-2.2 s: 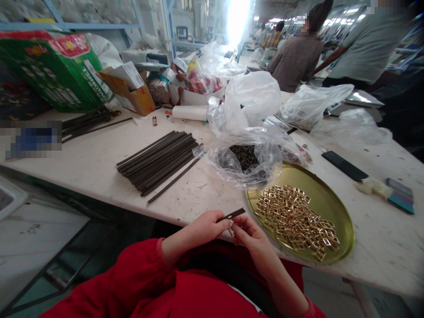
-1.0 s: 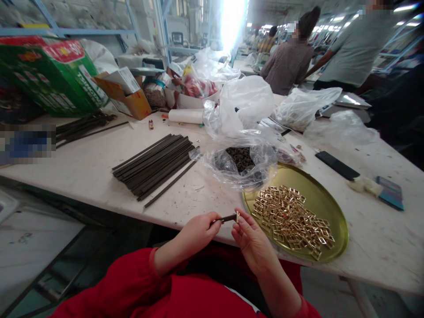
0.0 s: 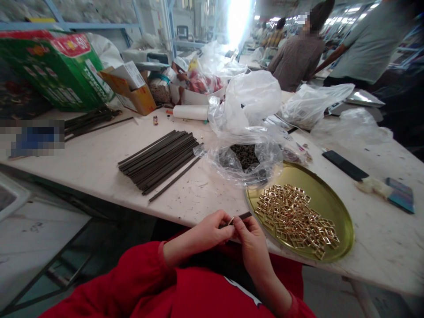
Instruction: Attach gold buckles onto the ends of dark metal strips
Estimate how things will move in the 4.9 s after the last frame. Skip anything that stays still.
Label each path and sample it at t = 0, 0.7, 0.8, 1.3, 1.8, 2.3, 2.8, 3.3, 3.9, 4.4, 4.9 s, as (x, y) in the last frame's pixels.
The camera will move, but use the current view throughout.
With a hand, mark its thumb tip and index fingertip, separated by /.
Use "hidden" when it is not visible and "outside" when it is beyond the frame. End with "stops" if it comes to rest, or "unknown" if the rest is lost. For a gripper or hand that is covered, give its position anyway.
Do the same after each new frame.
dark strip: (241, 217) (240, 221) (240, 222) (234, 224) (226, 230) (223, 229) (224, 228) (222, 223) (224, 227) (226, 223) (226, 223)
gold buckle: (231, 221) (231, 220) (232, 220) (229, 221) (227, 229) (228, 229) (228, 227) (226, 223) (230, 222) stops
left hand: (235, 230)/(233, 228) (233, 224)/(228, 228) (232, 224)/(228, 228) (227, 222)/(225, 228) (228, 236)/(230, 234) (228, 236)/(228, 239) (228, 238)/(231, 237) (224, 229)/(227, 231) (227, 234)/(233, 231) (228, 226)/(225, 232) (226, 227)/(226, 231)
right hand: (236, 219)/(235, 223) (235, 221)/(236, 224) (236, 223)/(237, 223) (243, 228)/(233, 224) (230, 236)/(230, 228) (230, 233)/(233, 238) (230, 230)/(235, 229) (231, 233)/(228, 227) (236, 230)/(231, 220) (235, 227)/(233, 221) (235, 230)/(234, 222)

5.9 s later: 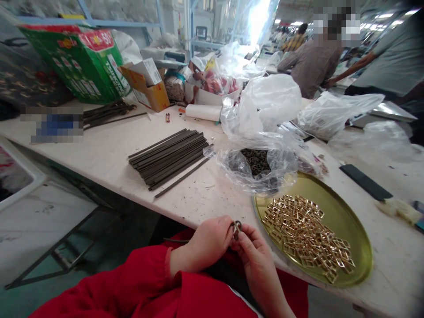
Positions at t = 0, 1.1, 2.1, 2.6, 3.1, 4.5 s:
dark strip: (237, 227) (237, 227) (235, 240) (236, 239) (237, 241) (238, 228)
left hand: (233, 228)/(230, 234) (233, 231)/(231, 238) (232, 234)/(230, 245) (236, 244)/(234, 253) (235, 245)/(239, 254) (239, 232)/(247, 223)
right hand: (240, 234)/(240, 229) (241, 233)/(239, 226) (239, 238)/(238, 234) (242, 240)/(242, 237) (237, 243)/(233, 236) (242, 226)/(238, 230)

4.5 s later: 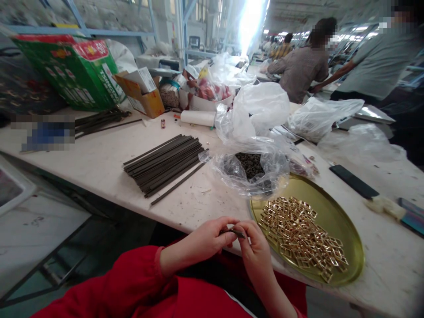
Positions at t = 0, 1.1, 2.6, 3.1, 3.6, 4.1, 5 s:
dark strip: (235, 232) (223, 221) (228, 215) (233, 220) (222, 203) (220, 201) (231, 209)
gold buckle: (235, 231) (229, 219) (230, 214) hidden hidden hidden hidden
left hand: (235, 236)/(243, 227) (221, 225)/(222, 218) (229, 219)/(234, 210) (232, 221)/(239, 216) (226, 204)/(229, 207) (226, 200)/(227, 204) (233, 211)/(231, 220)
right hand: (238, 230)/(234, 234) (237, 225)/(236, 225) (233, 221)/(231, 219) (237, 224)/(234, 223) (249, 185)/(247, 185) (250, 167)/(247, 167) (236, 211)/(237, 206)

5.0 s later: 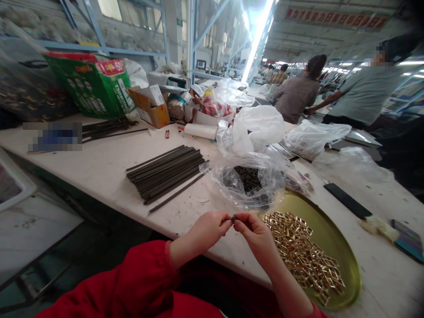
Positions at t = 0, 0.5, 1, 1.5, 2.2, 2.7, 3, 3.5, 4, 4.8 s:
dark strip: (229, 220) (228, 221) (232, 224) (225, 243) (224, 240) (225, 246) (229, 252) (229, 262) (230, 265) (228, 267)
gold buckle: hidden (230, 220) (229, 227) (229, 236) (242, 237) (241, 244) (244, 250) (246, 260) (244, 269) (236, 271)
small dark keeper loop: (233, 218) (236, 218) (231, 223) (230, 230) (230, 240) (228, 246) (229, 252) (226, 262) (229, 265) (230, 267)
left hand: (231, 223)/(229, 231) (225, 226)/(229, 212) (229, 227)/(226, 231) (224, 238)/(228, 244) (223, 246)/(229, 248) (224, 253)/(232, 247) (228, 256)/(231, 250) (222, 267)/(231, 254) (225, 272)/(219, 286) (226, 273)/(221, 285)
right hand: (234, 222)/(235, 218) (236, 220)/(237, 220) (233, 228)/(232, 225) (229, 239)/(224, 231) (235, 236)/(234, 241) (232, 240)/(233, 246) (234, 250)/(233, 254) (231, 258)/(230, 262) (234, 268)/(229, 259) (239, 269)/(230, 269)

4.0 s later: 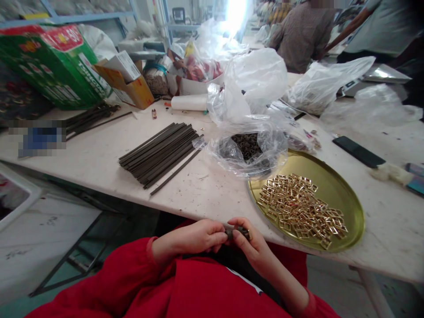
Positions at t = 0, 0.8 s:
gold buckle: (244, 231) (236, 234)

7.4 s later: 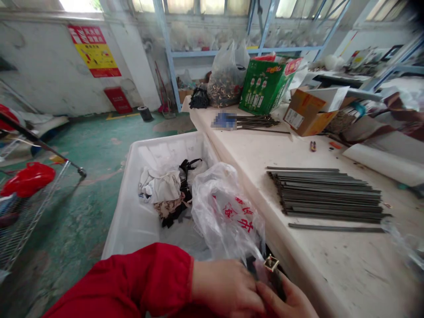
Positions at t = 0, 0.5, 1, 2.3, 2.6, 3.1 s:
dark strip: (274, 281) (307, 308) hidden hidden hidden (271, 243)
gold buckle: (271, 263) (303, 291) hidden hidden hidden (270, 232)
translucent plastic bag with red print: (227, 214) (218, 234) hidden (205, 243) (205, 236) (196, 239)
left hand: (252, 302)/(255, 302) (218, 152)/(213, 151) unknown
right hand: (261, 281)/(254, 268) (296, 295)/(291, 294) unknown

